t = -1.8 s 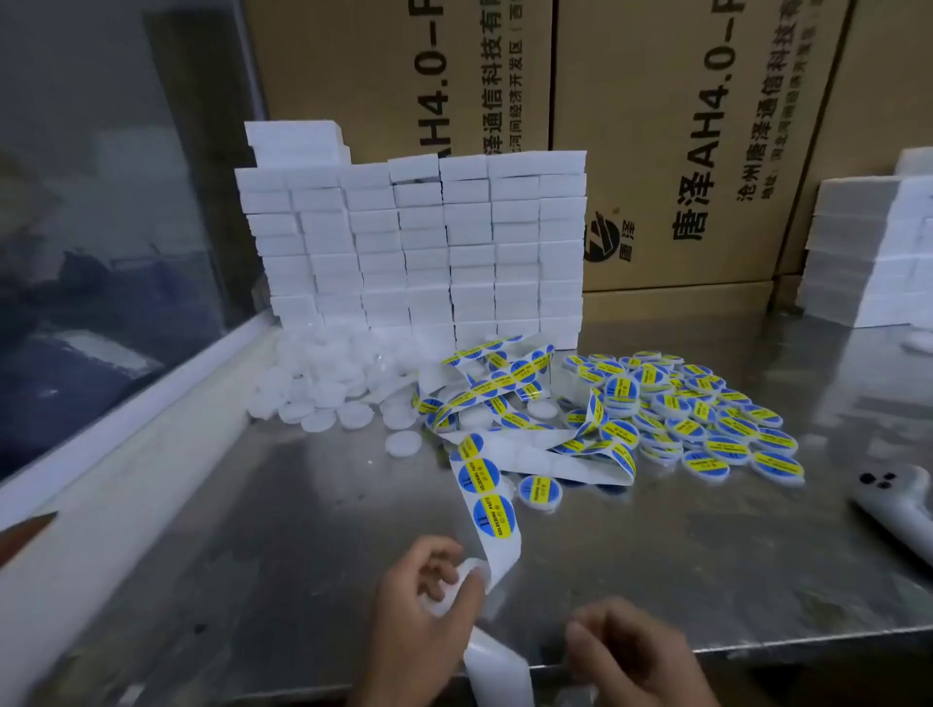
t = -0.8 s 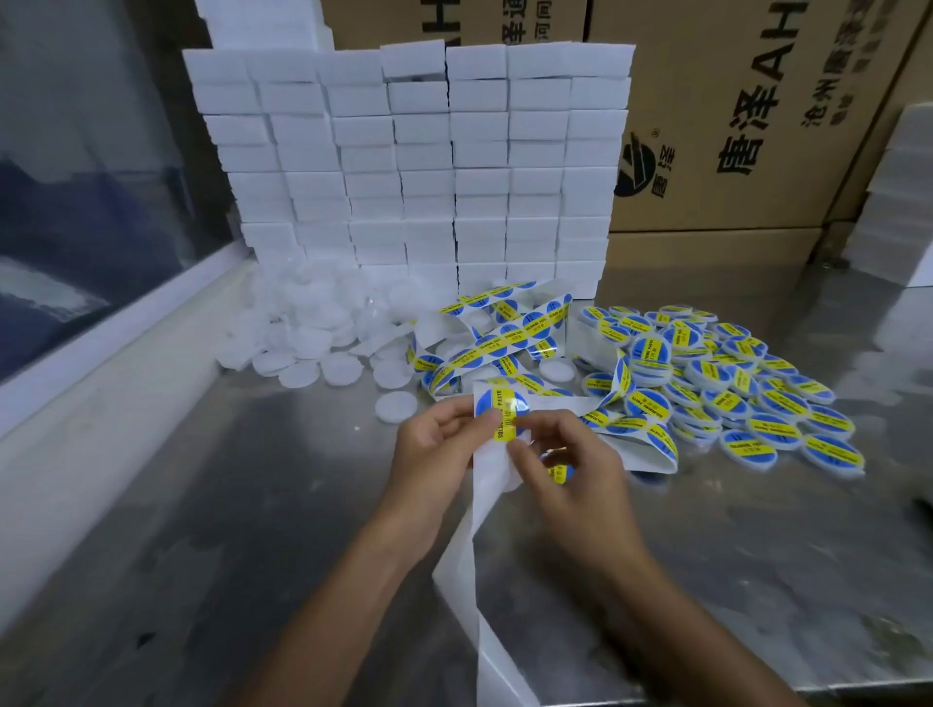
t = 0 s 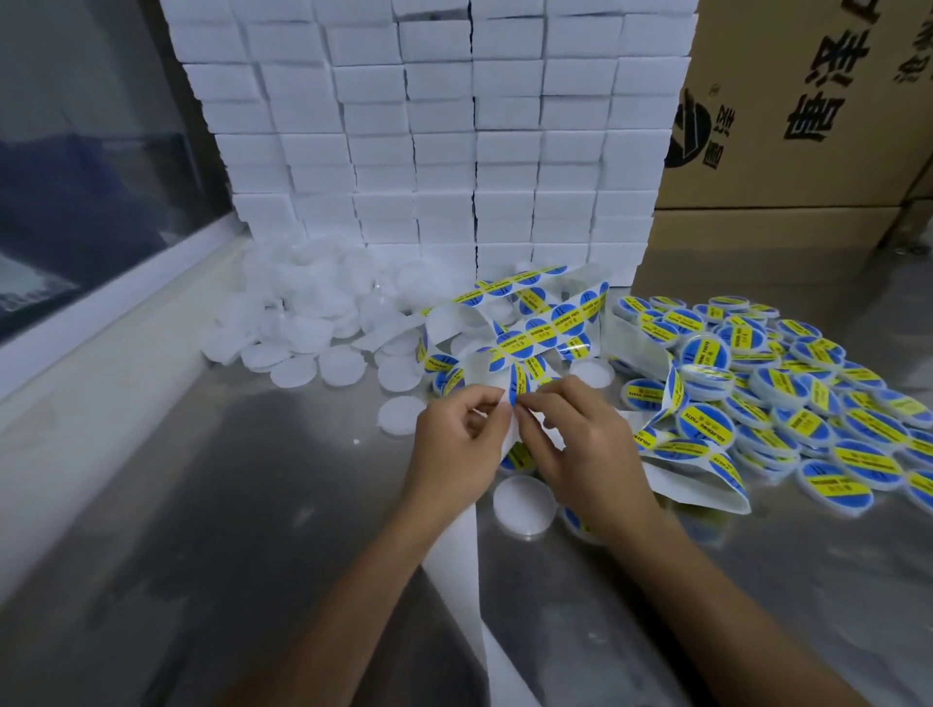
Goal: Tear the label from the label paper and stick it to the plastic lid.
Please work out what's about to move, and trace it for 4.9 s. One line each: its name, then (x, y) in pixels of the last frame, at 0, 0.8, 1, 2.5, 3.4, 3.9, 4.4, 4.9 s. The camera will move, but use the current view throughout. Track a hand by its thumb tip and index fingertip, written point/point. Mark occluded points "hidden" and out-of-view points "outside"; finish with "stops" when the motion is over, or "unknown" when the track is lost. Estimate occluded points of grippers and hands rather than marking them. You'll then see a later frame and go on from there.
long white label backing strip: (501, 426) (485, 403) (486, 401) (508, 416) (529, 450) stops
round blue and yellow label: (522, 379) (505, 398) (507, 397) (557, 397) (562, 381) (533, 378) (527, 373) (561, 375)
round white plastic lid: (399, 415) (399, 415) (399, 415) (399, 415) (407, 416) (495, 394) (495, 403) (451, 395)
left hand: (507, 401)/(519, 403) (505, 419)/(515, 416) (506, 418)/(517, 418) (491, 427)/(501, 431) (427, 414)/(401, 394) (513, 411)/(480, 362) (486, 401)/(487, 369) (439, 394)/(430, 373)
right hand: (525, 404)/(527, 398) (524, 422)/(525, 420) (519, 424)/(523, 419) (581, 400)/(572, 406) (583, 394)/(583, 384) (530, 407)/(526, 393) (531, 403)/(531, 394) (579, 387)/(585, 380)

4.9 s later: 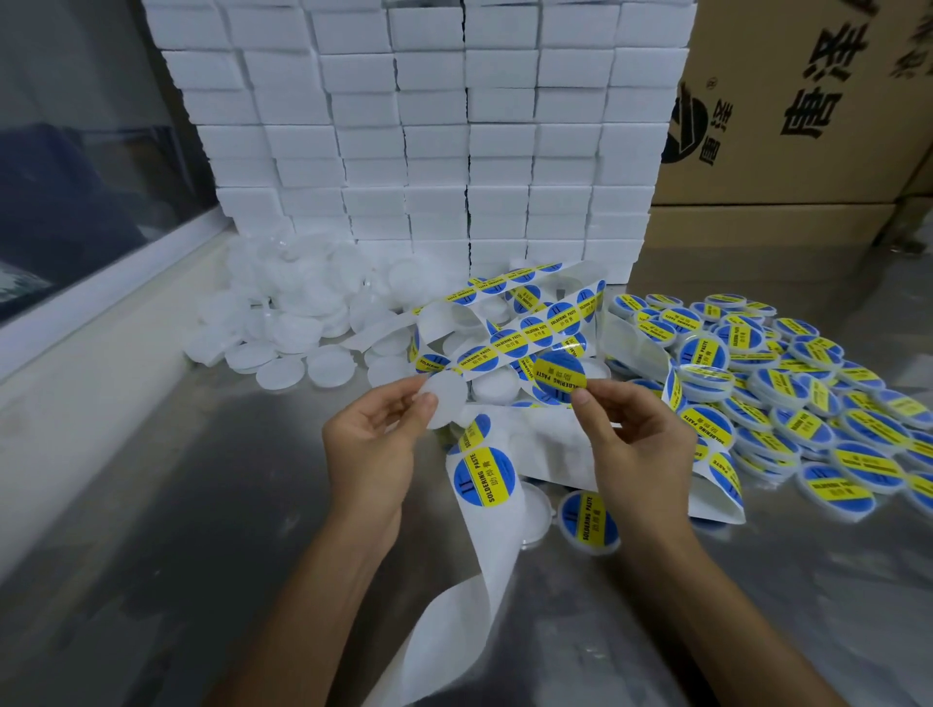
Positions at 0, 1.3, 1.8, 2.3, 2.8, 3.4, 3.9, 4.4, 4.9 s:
round blue and yellow label: (557, 378) (505, 413) (506, 415) (509, 417) (507, 403) (515, 408) (525, 417) (527, 432) (514, 430)
round white plastic lid: (443, 398) (502, 409) (503, 410) (506, 413) (507, 405) (516, 408) (525, 418) (527, 433) (514, 430)
left hand: (431, 397)/(421, 376) (482, 422)/(472, 400) (488, 423)/(479, 401) (490, 431)/(485, 404) (479, 420)/(477, 398) (489, 422)/(498, 392) (495, 431)/(509, 400) (492, 434)/(509, 412) (481, 428)/(498, 410)
right hand: (576, 390)/(582, 383) (532, 415)/(532, 408) (531, 419)/(530, 410) (530, 420)/(533, 409) (517, 420)/(536, 381) (534, 397)/(534, 392) (539, 396)/(544, 411) (550, 393)/(561, 433) (530, 410)/(530, 409)

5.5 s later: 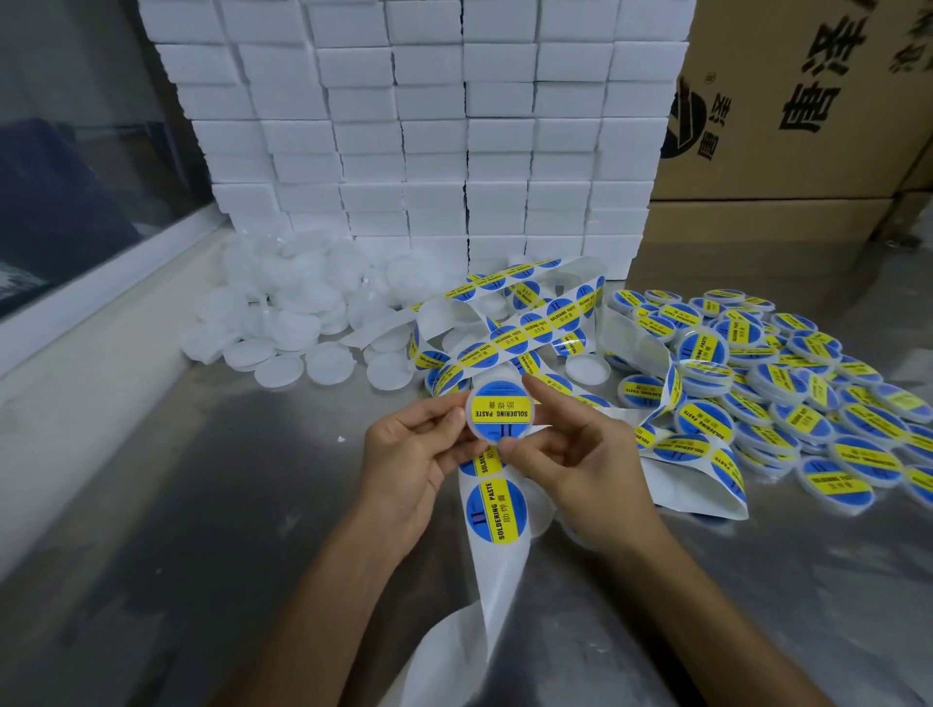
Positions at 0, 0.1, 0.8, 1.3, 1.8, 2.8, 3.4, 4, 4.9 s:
long white label backing strip: (496, 478) (496, 478) (501, 425) (524, 409) (523, 407) (482, 436) (496, 440) (496, 416) (504, 454)
round blue and yellow label: (500, 411) (501, 412) (544, 390) (706, 348) (711, 347) (724, 353) stops
round white plastic lid: (500, 411) (501, 412) (544, 390) (706, 351) (711, 350) (724, 356) stops
round blue and yellow label: (496, 510) (496, 510) (518, 514) (518, 438) (495, 415) (490, 393) (498, 413) (549, 374) (548, 385)
round blue and yellow label: (483, 462) (483, 462) (502, 456) (494, 389) (483, 375) hidden hidden hidden (473, 423)
left hand: (463, 411)/(473, 396) (462, 413)/(474, 397) (503, 431)/(490, 435) (495, 446)/(481, 377) (489, 444)/(474, 378) (479, 420)/(454, 388) (483, 434)/(487, 407) (464, 423)/(454, 407) (382, 385)/(391, 392)
right hand: (503, 444)/(521, 374) (498, 445)/(524, 370) (532, 414)/(554, 366) (688, 344)/(715, 348) (707, 359)/(719, 369) (502, 428)/(499, 418) (513, 436)/(512, 439) (563, 403)/(561, 397) (558, 400)/(560, 389)

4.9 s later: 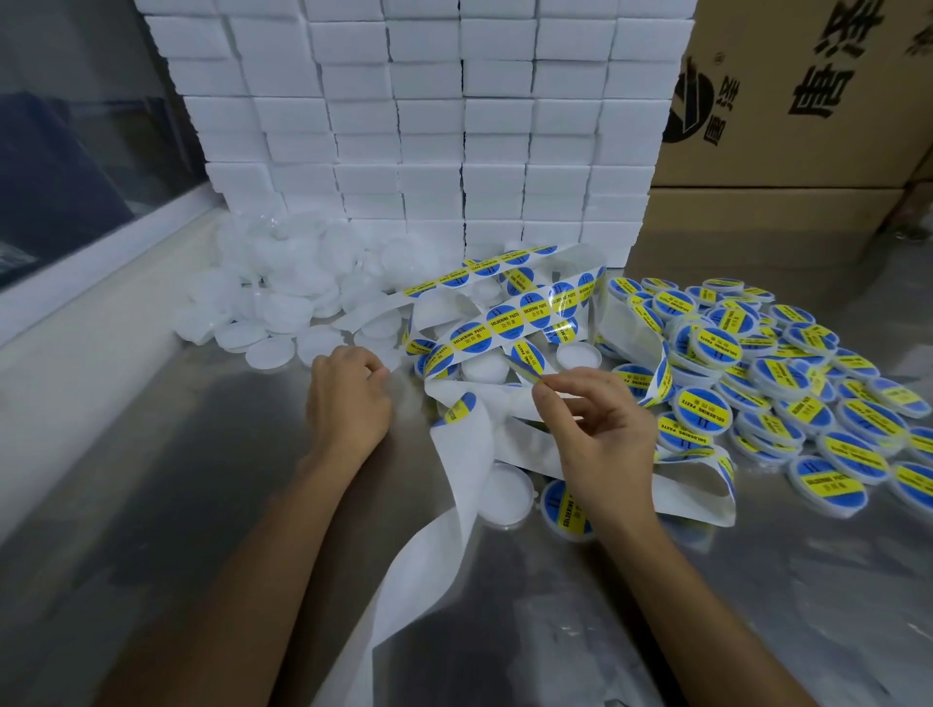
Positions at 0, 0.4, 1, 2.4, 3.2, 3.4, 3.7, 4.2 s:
round blue and yellow label: (528, 373) (558, 326) (550, 336) (501, 391) (515, 390) (515, 385) (519, 392) (529, 402)
round white plastic lid: (382, 357) (456, 361) (491, 384) (494, 387) (511, 390) (511, 385) (517, 392) (526, 402)
left hand: (371, 370)/(380, 377) (414, 350)/(425, 357) (468, 397)/(464, 373) (481, 402)/(470, 375) (490, 408)/(487, 384) (489, 404)/(494, 383) (497, 410)/(503, 373) (507, 425)/(513, 380)
right hand: (541, 388)/(543, 377) (525, 396)/(565, 346) (536, 384)/(561, 356) (524, 398)/(526, 389) (532, 389)/(547, 373) (506, 405)/(537, 362) (543, 384)/(539, 376) (522, 392)/(542, 393)

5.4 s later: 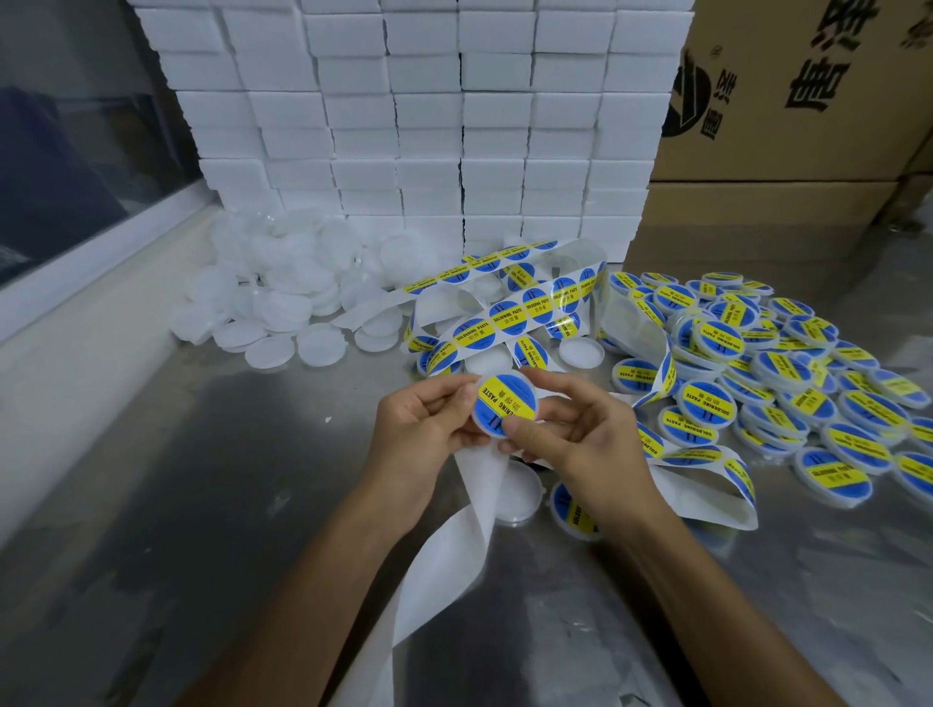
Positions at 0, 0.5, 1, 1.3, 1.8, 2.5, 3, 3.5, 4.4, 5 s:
long white label backing strip: (485, 458) (485, 458) (485, 458) (485, 458) (505, 417) (535, 400) (505, 414) (501, 429) (515, 397) (515, 397)
round blue and yellow label: (504, 405) (525, 401) (518, 403) (525, 398) (690, 328) (703, 322) (722, 330) stops
round white plastic lid: (504, 405) (525, 401) (518, 403) (525, 398) (690, 331) (702, 325) (722, 333) stops
round blue and yellow label: hidden hidden hidden hidden (492, 438) (517, 420) (502, 385) (504, 402) (555, 354) (570, 348)
left hand: (475, 387)/(485, 378) (506, 406)/(500, 382) (494, 395)/(494, 376) (491, 387)/(491, 375) (496, 417)/(470, 401) (524, 435)/(511, 402) (498, 407)/(492, 371) (497, 406)/(497, 397) (435, 369)/(416, 383) (354, 367)/(337, 359)
right hand: (508, 421)/(516, 376) (545, 388)/(551, 385) (527, 397)/(543, 370) (505, 421)/(526, 374) (664, 321)/(677, 327) (685, 307)/(682, 306) (553, 382)/(548, 373) (524, 408)/(524, 392) (574, 375)/(583, 352) (583, 360)/(594, 352)

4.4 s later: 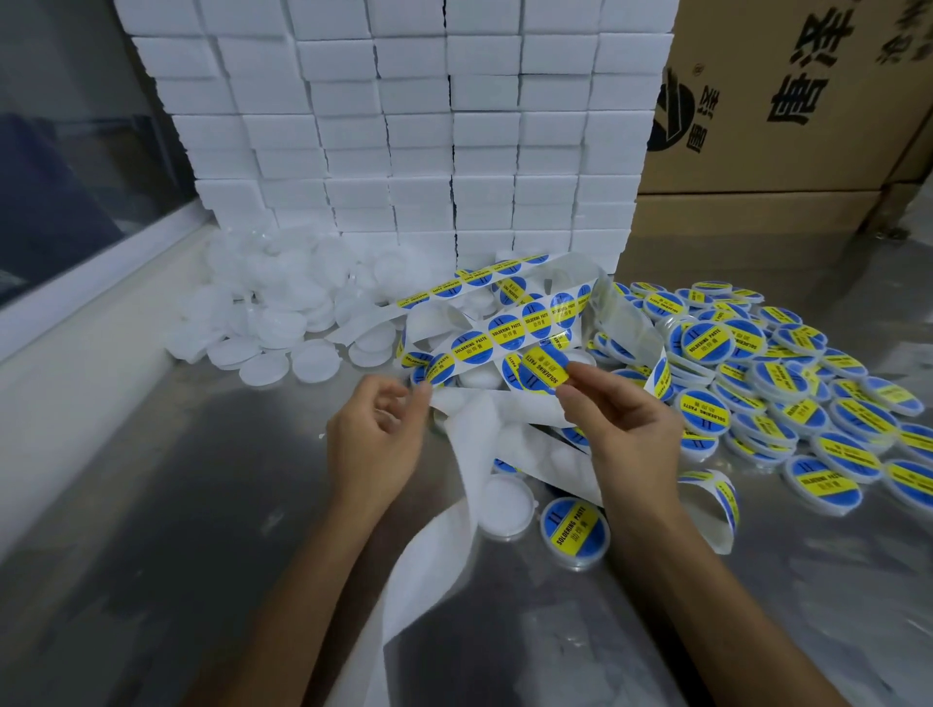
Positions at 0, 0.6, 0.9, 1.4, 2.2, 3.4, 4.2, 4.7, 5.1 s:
round blue and yellow label: (544, 367) (558, 362) (558, 359) (571, 341) (560, 351) (509, 396) (514, 399) (519, 400) (523, 400)
round white plastic lid: (315, 361) (331, 364) (351, 383) (486, 375) (516, 385) (502, 394) (510, 398) (515, 399) (519, 400)
left hand: (427, 384)/(408, 398) (347, 383)/(331, 375) (366, 382)/(340, 384) (489, 397)/(459, 386) (491, 405)/(480, 381) (483, 404)/(473, 382) (498, 411)/(486, 383) (513, 430)/(508, 373) (515, 429)/(515, 377)
right hand: (563, 389)/(571, 365) (572, 374)/(581, 365) (565, 377)/(571, 374) (561, 377)/(581, 361) (543, 391)/(567, 365) (532, 398)/(535, 393) (534, 400)/(539, 391) (531, 402)/(533, 386) (515, 414)/(523, 372)

